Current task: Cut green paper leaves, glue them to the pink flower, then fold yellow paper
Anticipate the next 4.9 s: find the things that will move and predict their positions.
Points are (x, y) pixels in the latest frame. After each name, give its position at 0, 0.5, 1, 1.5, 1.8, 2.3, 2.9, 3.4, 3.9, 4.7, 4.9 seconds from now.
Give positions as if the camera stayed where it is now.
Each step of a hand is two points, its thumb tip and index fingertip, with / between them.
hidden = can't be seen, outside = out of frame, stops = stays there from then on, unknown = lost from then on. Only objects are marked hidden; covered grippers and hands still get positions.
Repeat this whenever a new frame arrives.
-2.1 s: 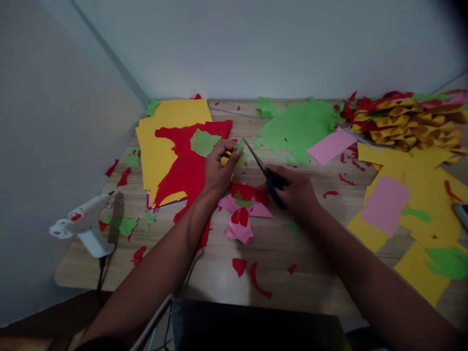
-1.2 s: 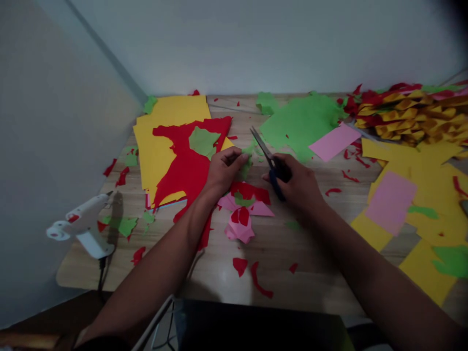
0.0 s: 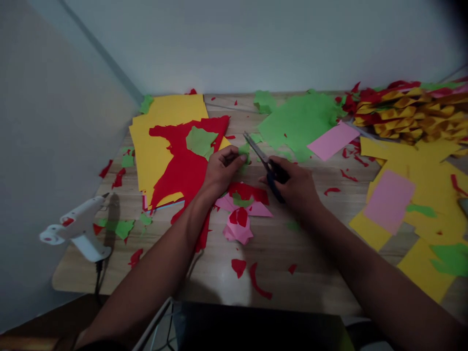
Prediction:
dark-handled scissors: (268, 170) (264, 175) (266, 175) (269, 171) (268, 172) (267, 173) (267, 174) (269, 172) (274, 169) (263, 176) (264, 180)
small green paper piece: (244, 153) (246, 157) (245, 158) (244, 155) (243, 154) (244, 158) (243, 155) (246, 157) (242, 157) (233, 148) (230, 155)
left hand: (251, 158)/(242, 160) (255, 160)/(245, 161) (253, 160)/(247, 160) (251, 157)/(240, 160) (252, 159)/(241, 161) (249, 162)/(247, 162) (248, 155)/(243, 158) (249, 154)/(245, 160) (238, 144)/(234, 137) (227, 140)/(228, 140) (232, 143)/(230, 139)
right hand: (262, 178)/(266, 162) (259, 183)/(263, 162) (260, 183)/(262, 163) (260, 178)/(265, 163) (260, 181)/(267, 160) (262, 182)/(266, 161) (261, 185)/(266, 163) (263, 179)/(266, 163) (263, 181)/(270, 158) (264, 186)/(260, 167) (267, 189)/(259, 172)

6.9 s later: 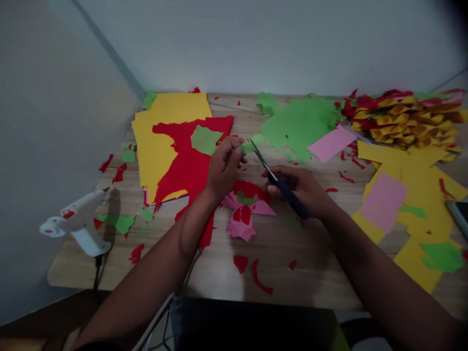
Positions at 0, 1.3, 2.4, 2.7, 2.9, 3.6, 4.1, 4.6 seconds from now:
dark-handled scissors: (279, 182) (275, 183) (295, 156) (291, 160) (301, 165) stops
small green paper piece: (249, 146) (242, 151) (255, 155) (261, 164) (266, 168) (228, 125) (190, 219) hidden
left hand: (244, 148)/(244, 154) (245, 149)/(239, 162) (255, 158)/(250, 162) (255, 171)/(253, 171) (260, 178)/(262, 178) (237, 127)/(226, 134) (188, 223)/(184, 220) (123, 245)/(116, 238)
right hand: (266, 193)/(262, 181) (264, 196)/(257, 185) (301, 165)/(296, 151) (300, 163)/(291, 156) (283, 165)/(277, 161) (259, 200)/(260, 203) (271, 187)/(268, 189) (270, 189)/(268, 189)

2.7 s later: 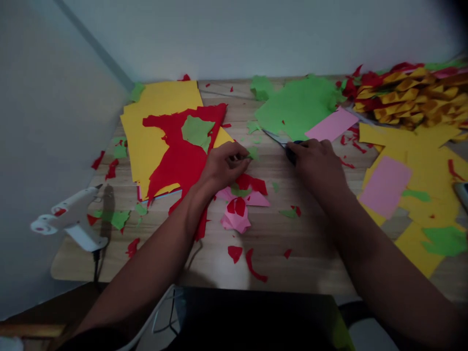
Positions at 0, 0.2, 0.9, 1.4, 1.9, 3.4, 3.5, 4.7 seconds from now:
dark-handled scissors: (287, 147) (296, 152) stops
white hot glue gun: (69, 214) (69, 214) (69, 214) (69, 214) (66, 218) (330, 227) (318, 232) (290, 227)
small green paper piece: (253, 153) (257, 157) (209, 110) (179, 212) hidden (263, 205) (262, 202) (257, 192)
left hand: (247, 160)/(245, 161) (252, 167)/(254, 168) (218, 111)/(209, 121) (176, 217)/(173, 214) (113, 241)/(107, 234) (266, 191)/(270, 181) (266, 194)/(271, 184) (256, 185)/(256, 186)
right hand: (295, 150)/(286, 143) (276, 153)/(269, 149) (251, 191)/(252, 194) (263, 177)/(261, 179) (262, 179)/(261, 179) (309, 248)/(309, 246) (304, 252)/(308, 251) (283, 242)/(288, 239)

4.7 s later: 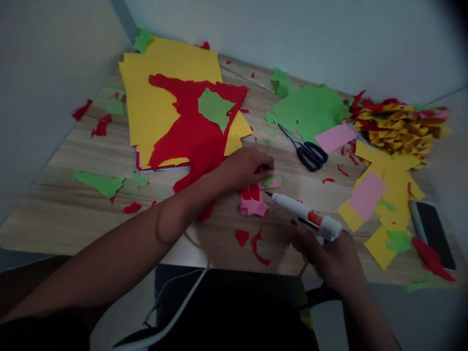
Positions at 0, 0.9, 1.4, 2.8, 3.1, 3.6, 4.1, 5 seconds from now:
white hot glue gun: (305, 214) (296, 200) (300, 199) (363, 195) (354, 168) (315, 167) (304, 168) (313, 168)
small green paper piece: (268, 180) (268, 169) (267, 169) (280, 149) hidden hidden hidden hidden
green paper leaf: hidden hidden hidden hidden (292, 174) (276, 183) (277, 177) (280, 181)
left hand: (269, 173)/(268, 175) (271, 162)/(268, 164) (270, 163)/(268, 165) (274, 147)/(272, 147) (286, 175)/(295, 165) (271, 163)/(276, 161) (266, 180)/(271, 184) (276, 183)/(272, 183)
right hand: (294, 228)/(292, 227) (288, 210)/(291, 221) (291, 209)/(294, 228) (317, 201)/(323, 197) (292, 179)/(310, 171) (281, 180)/(291, 174) (282, 182)/(287, 174) (288, 176)/(291, 175)

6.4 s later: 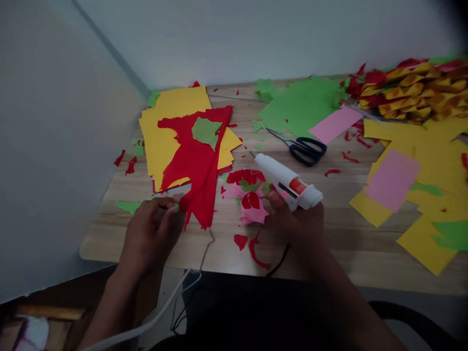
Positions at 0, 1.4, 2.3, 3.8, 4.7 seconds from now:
white hot glue gun: (287, 183) (254, 183) (255, 182) (254, 185) (307, 201)
small green paper piece: (175, 208) hidden hidden hidden (236, 174)
left hand: (177, 207)/(176, 208) (226, 186)/(234, 190) (227, 186)/(232, 191) (226, 186)/(233, 191) (232, 172)/(233, 167)
right hand: (271, 192)/(274, 192) (250, 197)/(276, 212) (250, 198)/(279, 213) (249, 201)/(282, 217) (281, 207)/(285, 218)

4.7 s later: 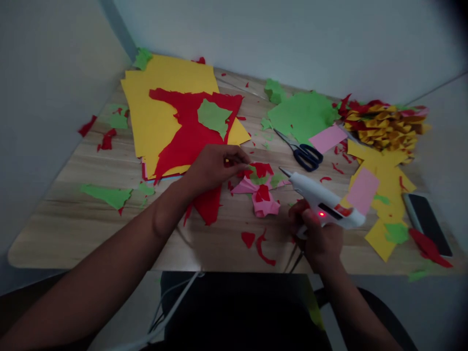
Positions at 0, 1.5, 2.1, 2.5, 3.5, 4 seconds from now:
white hot glue gun: (323, 202) (312, 203) (318, 191) (215, 173) (125, 177) (75, 172)
small green paper piece: (251, 169) (249, 185) (261, 197) hidden hidden hidden
left hand: (249, 166)/(247, 162) (236, 185)/(239, 183) (253, 216)/(241, 222) (208, 238)/(204, 210) (129, 202)/(127, 190) (97, 196)/(79, 181)
right hand: (298, 206)/(295, 216) (294, 209)/(289, 212) (298, 206)/(285, 201) (178, 227)/(182, 182) (297, 196)/(288, 187) (297, 195)/(287, 186)

